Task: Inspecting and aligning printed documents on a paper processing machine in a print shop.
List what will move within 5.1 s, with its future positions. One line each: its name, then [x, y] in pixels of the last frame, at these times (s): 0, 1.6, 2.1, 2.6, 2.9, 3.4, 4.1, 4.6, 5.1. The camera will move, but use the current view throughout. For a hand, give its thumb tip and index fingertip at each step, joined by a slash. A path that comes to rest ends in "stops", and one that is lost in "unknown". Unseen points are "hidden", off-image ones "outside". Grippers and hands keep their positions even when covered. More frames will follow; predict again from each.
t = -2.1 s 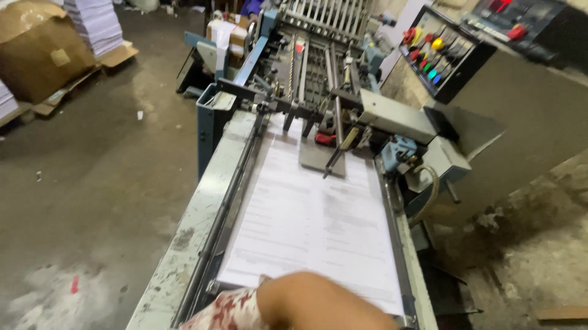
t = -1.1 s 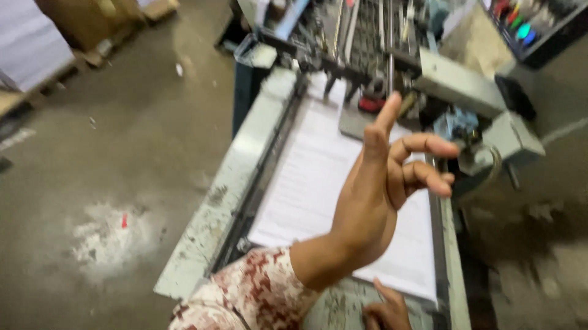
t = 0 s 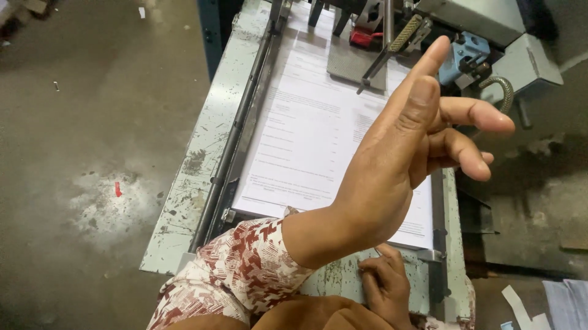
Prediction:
left hand: [421, 87]/[444, 37] [414, 81]/[455, 29] unknown

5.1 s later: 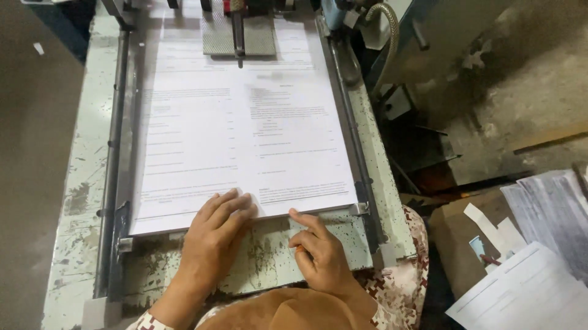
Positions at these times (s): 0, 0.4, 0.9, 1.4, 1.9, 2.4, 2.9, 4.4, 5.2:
stack of printed white sheets: [241, 110] [241, 110] [241, 110] [222, 105] [222, 98] [225, 75] [218, 92] [217, 102] [207, 100]
left hand: [248, 221]/[251, 210] [246, 221]/[253, 210] [244, 218]/[254, 211] [185, 228]/[220, 190] [208, 225]/[214, 190] [202, 219]/[215, 184] [218, 224]/[217, 187] [197, 221]/[219, 193] [197, 221]/[220, 193]
right hand: [300, 244]/[292, 247] [298, 242]/[289, 244] [299, 241]/[290, 243] [298, 242]/[288, 244] [298, 221]/[282, 204] [294, 208]/[284, 202] [291, 219]/[285, 202] [292, 213]/[290, 203] [280, 222]/[283, 206]

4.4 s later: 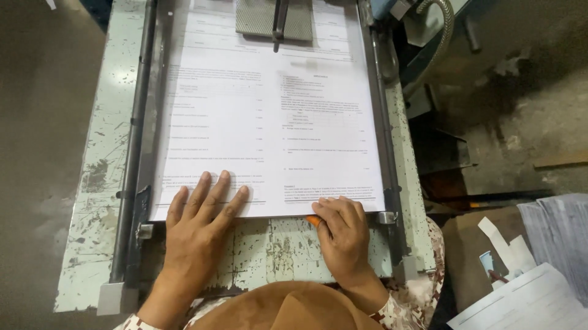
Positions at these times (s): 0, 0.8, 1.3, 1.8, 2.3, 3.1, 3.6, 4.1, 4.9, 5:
right hand: [313, 215]/[314, 206] [303, 225]/[308, 209] [312, 220]/[315, 211] stops

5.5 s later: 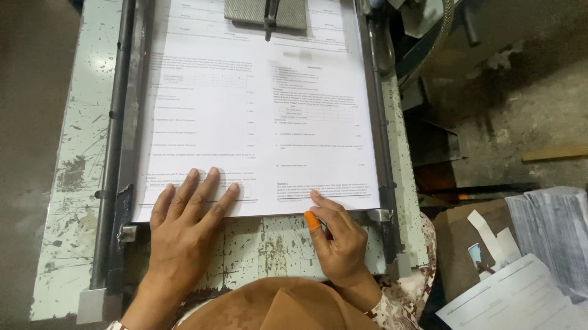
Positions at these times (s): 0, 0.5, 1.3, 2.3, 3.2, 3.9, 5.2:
left hand: [208, 215]/[232, 186] [209, 214]/[232, 187] [246, 225]/[219, 215] [246, 228]/[222, 205] [243, 229]/[221, 204] [241, 227]/[221, 202] [236, 219]/[222, 201]

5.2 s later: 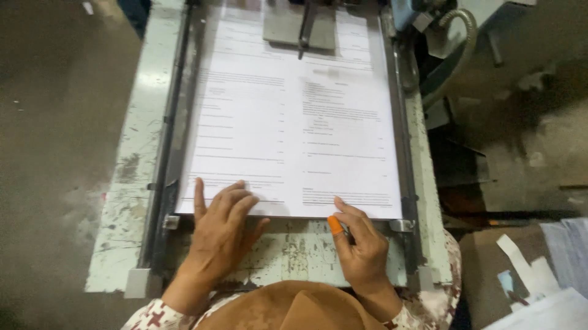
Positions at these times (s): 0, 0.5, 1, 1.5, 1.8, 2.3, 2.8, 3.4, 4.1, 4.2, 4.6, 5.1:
left hand: [266, 218]/[256, 200] [259, 219]/[251, 211] [244, 216]/[250, 209] [248, 214]/[250, 210] [246, 215]/[251, 211] [246, 216]/[251, 209] [249, 217]/[250, 211] [247, 216]/[251, 208] [246, 216]/[252, 206] [248, 216]/[251, 207] [253, 217]/[251, 208] [265, 224]/[259, 206]
right hand: [333, 223]/[335, 215] [330, 227]/[331, 215] [325, 230]/[328, 220] outside/[260, 287] [326, 283]/[287, 263] [289, 286]/[276, 249] [326, 266]/[293, 266] [315, 269]/[301, 291] [333, 246]/[308, 237] [336, 252]/[310, 240] [316, 250]/[309, 235] [319, 239]/[318, 219]

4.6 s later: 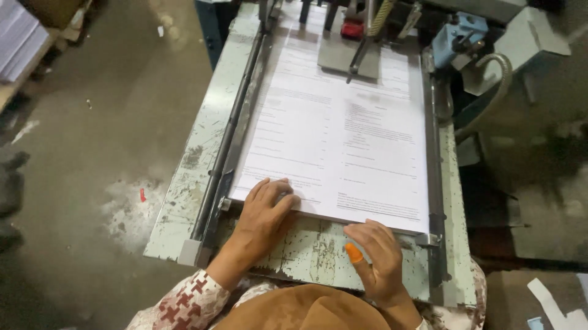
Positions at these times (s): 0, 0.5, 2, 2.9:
left hand: [295, 211]/[295, 203] [304, 220]/[303, 200] stops
right hand: [350, 246]/[344, 233] [352, 240]/[353, 221] [358, 236]/[359, 215] [359, 236]/[361, 215]

